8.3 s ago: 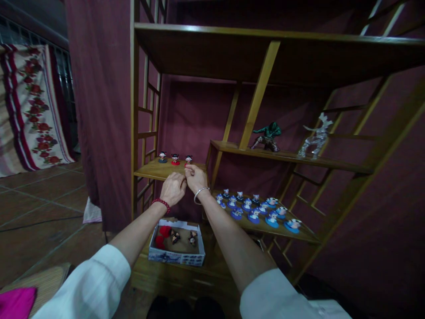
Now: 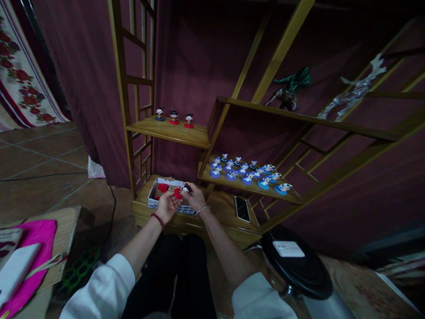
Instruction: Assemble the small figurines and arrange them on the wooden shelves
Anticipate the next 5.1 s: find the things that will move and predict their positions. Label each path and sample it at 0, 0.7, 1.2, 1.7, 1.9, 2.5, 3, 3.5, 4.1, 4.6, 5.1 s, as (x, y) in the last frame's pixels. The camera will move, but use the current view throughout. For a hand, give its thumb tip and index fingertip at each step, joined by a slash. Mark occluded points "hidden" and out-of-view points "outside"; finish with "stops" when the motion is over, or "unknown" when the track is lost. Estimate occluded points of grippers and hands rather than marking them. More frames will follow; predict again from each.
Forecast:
small black-haired doll figurine: (187, 189) (189, 186) (189, 185) (189, 184) (188, 184) (188, 182) (188, 182) (187, 183) (185, 183) (181, 183) (179, 182)
right hand: (183, 192)/(183, 184) (186, 191)/(185, 179) (187, 190)/(186, 179) (187, 189)/(185, 177) (187, 189)/(184, 178) (187, 188)/(184, 176) (187, 188)/(183, 176) (188, 188)/(182, 177) (184, 188)/(177, 179) (182, 188)/(174, 180) (180, 187)/(171, 180)

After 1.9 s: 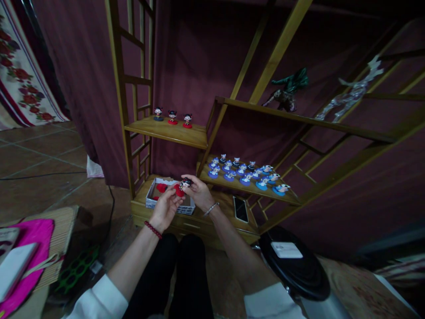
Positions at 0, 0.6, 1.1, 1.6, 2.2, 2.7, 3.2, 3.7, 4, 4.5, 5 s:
small black-haired doll figurine: (185, 184) (185, 182) (185, 182) (184, 184) (182, 183) (178, 183) (176, 182) (175, 181) (176, 168) (174, 163) (173, 162)
round red figurine base: (179, 191) (179, 189) (178, 189) (179, 190) (178, 190) (176, 190) (174, 191) (174, 189) (172, 177) (170, 171) (169, 171)
left hand: (177, 191)/(179, 184) (175, 189)/(178, 187) (174, 188)/(179, 186) (175, 189)/(178, 187) (174, 188)/(177, 187) (172, 187)/(177, 187) (171, 186)/(178, 186) (170, 184)/(177, 184) (169, 174)/(175, 174) (167, 167)/(174, 168) (166, 167)/(174, 167)
right hand: (184, 189)/(182, 178) (184, 188)/(181, 176) (184, 188)/(181, 176) (185, 188)/(179, 177) (181, 188)/(174, 179) (179, 189)/(170, 180) (177, 188)/(168, 180) (177, 185)/(166, 175) (176, 178)/(169, 157) (173, 170)/(170, 154) (172, 170)/(169, 159)

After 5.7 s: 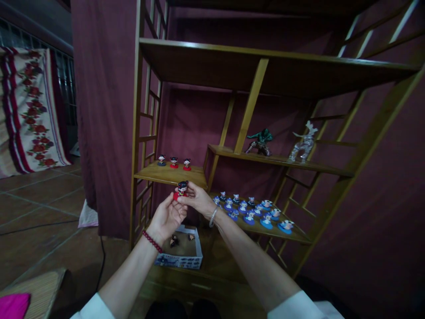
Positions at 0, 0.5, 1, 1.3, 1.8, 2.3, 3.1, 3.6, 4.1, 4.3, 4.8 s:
small black-haired doll figurine: (182, 188) (187, 172) (192, 167) (193, 166) (190, 166) (187, 165) (191, 165) stops
round red figurine base: (178, 196) (182, 181) (189, 172) stops
left hand: (176, 194)/(181, 196) (179, 180)/(185, 182) (176, 175)/(180, 174) (174, 173)/(175, 175) (176, 171)/(178, 171) (177, 171)/(177, 171) (177, 172)/(177, 172) (169, 168)/(168, 168) (170, 166)/(168, 163) stops
right hand: (178, 199)/(179, 189) (181, 182)/(183, 176) (185, 171)/(188, 167) (186, 171)/(189, 168) (186, 171)/(189, 169) (184, 171)/(188, 172) (188, 167)/(191, 171) stops

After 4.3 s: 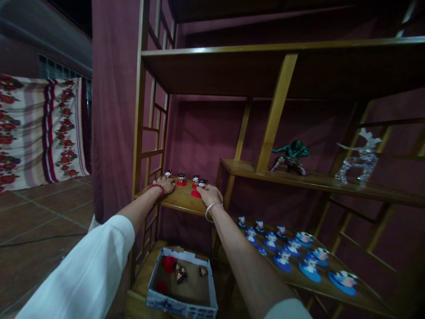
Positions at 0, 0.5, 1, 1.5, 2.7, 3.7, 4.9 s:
left hand: (176, 184)/(174, 181) (175, 184)/(171, 182) (173, 187)/(172, 182) (188, 191)/(186, 184) (186, 188)/(183, 186) (191, 195)/(191, 193) (191, 195)/(194, 190)
right hand: (197, 187)/(199, 193) (198, 188)/(200, 194) (198, 188)/(199, 193) (197, 187)/(199, 194) (197, 188)/(199, 194) (205, 187)/(208, 189) (200, 180)/(200, 182)

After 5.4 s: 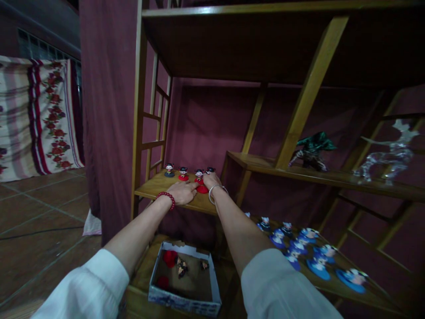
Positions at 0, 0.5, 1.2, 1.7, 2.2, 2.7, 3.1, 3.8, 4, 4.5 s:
small black-haired doll figurine: (210, 172) (213, 176) (213, 182) (212, 182) (209, 182) (207, 185) stops
round red figurine base: (202, 190) (202, 190) (200, 191) (198, 190) (196, 189) stops
right hand: (205, 175)/(205, 177) (209, 178)/(212, 179) (208, 185)/(207, 185) (205, 186)/(208, 181) (202, 185)/(207, 180) stops

